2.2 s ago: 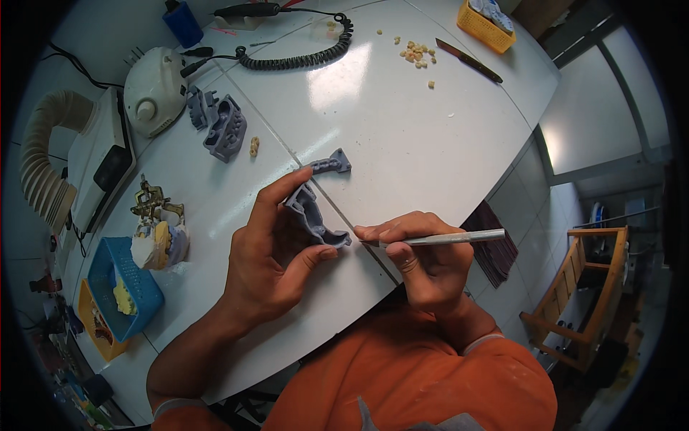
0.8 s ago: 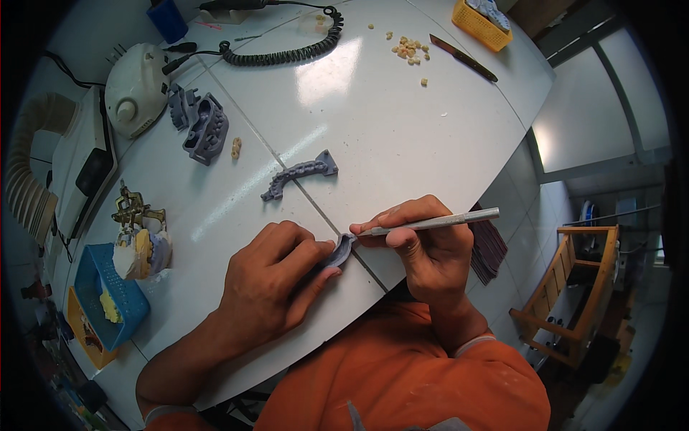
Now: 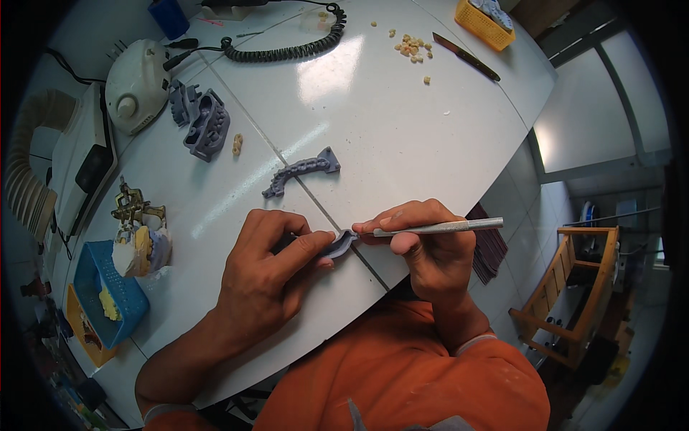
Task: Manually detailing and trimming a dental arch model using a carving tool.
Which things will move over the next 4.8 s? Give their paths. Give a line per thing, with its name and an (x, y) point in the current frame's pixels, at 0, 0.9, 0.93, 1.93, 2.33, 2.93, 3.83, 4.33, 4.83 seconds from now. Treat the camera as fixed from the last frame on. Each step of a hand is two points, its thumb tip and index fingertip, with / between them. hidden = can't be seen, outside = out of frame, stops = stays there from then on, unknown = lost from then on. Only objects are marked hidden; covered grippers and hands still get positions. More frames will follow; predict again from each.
silver carving knife: (431, 228) (432, 232) (432, 232) (433, 231) (433, 234) (432, 257) (433, 241) stops
right hand: (390, 248)/(382, 225) (384, 250)/(378, 232) (383, 249)/(378, 232) (389, 248)/(383, 232) (390, 252)/(383, 233) (372, 268)/(377, 242) (390, 255)/(383, 234) stops

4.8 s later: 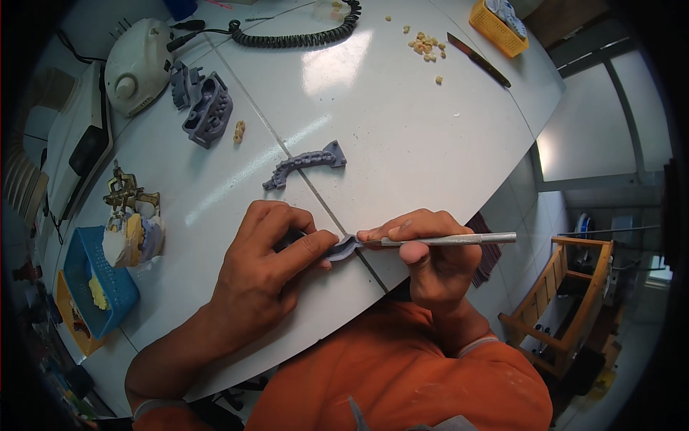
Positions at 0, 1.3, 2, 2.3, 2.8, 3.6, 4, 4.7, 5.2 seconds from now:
silver carving knife: (439, 240) (439, 247) (438, 245) (439, 247) (438, 273) (443, 248) (440, 248) (440, 254) (436, 268)
right hand: (393, 253)/(386, 236) (393, 259)/(387, 238) (391, 258)/(385, 237) (393, 259)/(388, 237) (396, 288)/(387, 260) (400, 268)/(390, 238) (400, 271)/(386, 239) (394, 272)/(385, 241) (391, 287)/(381, 254)

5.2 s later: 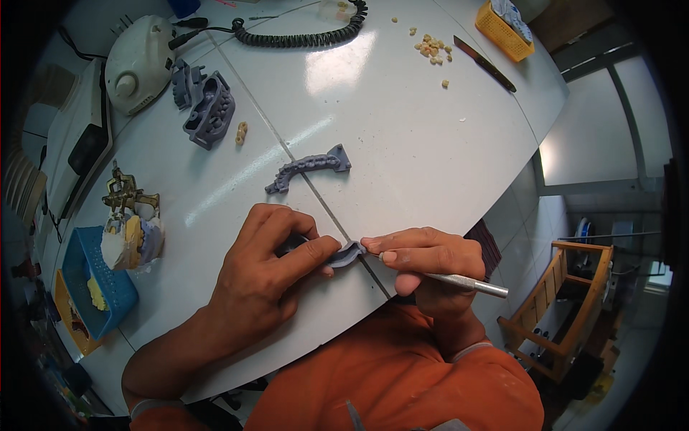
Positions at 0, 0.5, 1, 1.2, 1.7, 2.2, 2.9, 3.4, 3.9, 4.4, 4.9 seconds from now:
silver carving knife: (439, 276) (447, 263) (445, 263) (445, 261) (444, 258) (446, 260) (445, 262) (445, 260) (447, 250) (445, 261) (441, 278)
right hand: (395, 294)/(384, 260) (402, 279)/(393, 252) (399, 280)/(390, 251) (394, 280)/(386, 249) (389, 278)/(390, 245) (400, 278)/(393, 244) (401, 279)/(392, 245) (395, 275)/(388, 245) (397, 268)/(388, 244) (399, 277)/(389, 246) (395, 292)/(385, 256)

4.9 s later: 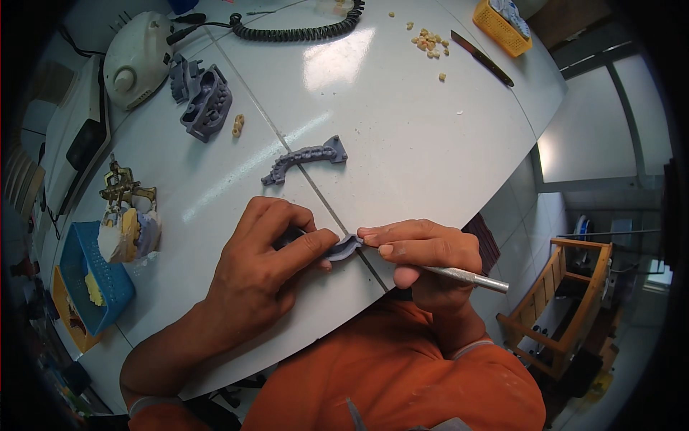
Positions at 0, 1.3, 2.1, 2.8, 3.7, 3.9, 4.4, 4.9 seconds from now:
gray-purple dental arch model: (335, 252) (329, 243) (308, 247) (295, 256) (319, 275) (320, 275) (324, 281) (307, 253)
silver carving knife: (439, 270) (443, 250) (415, 253) (387, 286) (389, 296) (385, 294) (384, 295) (389, 304)
left hand: (315, 263)/(334, 240) (316, 258)/(325, 233) (311, 256)/(319, 210) (299, 233)/(300, 199) (307, 249)/(311, 230) (306, 251)/(308, 229) (308, 252)/(307, 227) (311, 258)/(306, 238)
right hand: (393, 285)/(383, 248) (407, 272)/(397, 238) (376, 242)/(377, 223) (333, 261)/(350, 246) (338, 273)/(352, 264) (334, 271)/(348, 262) (332, 270)/(345, 260) (337, 275)/(348, 269)

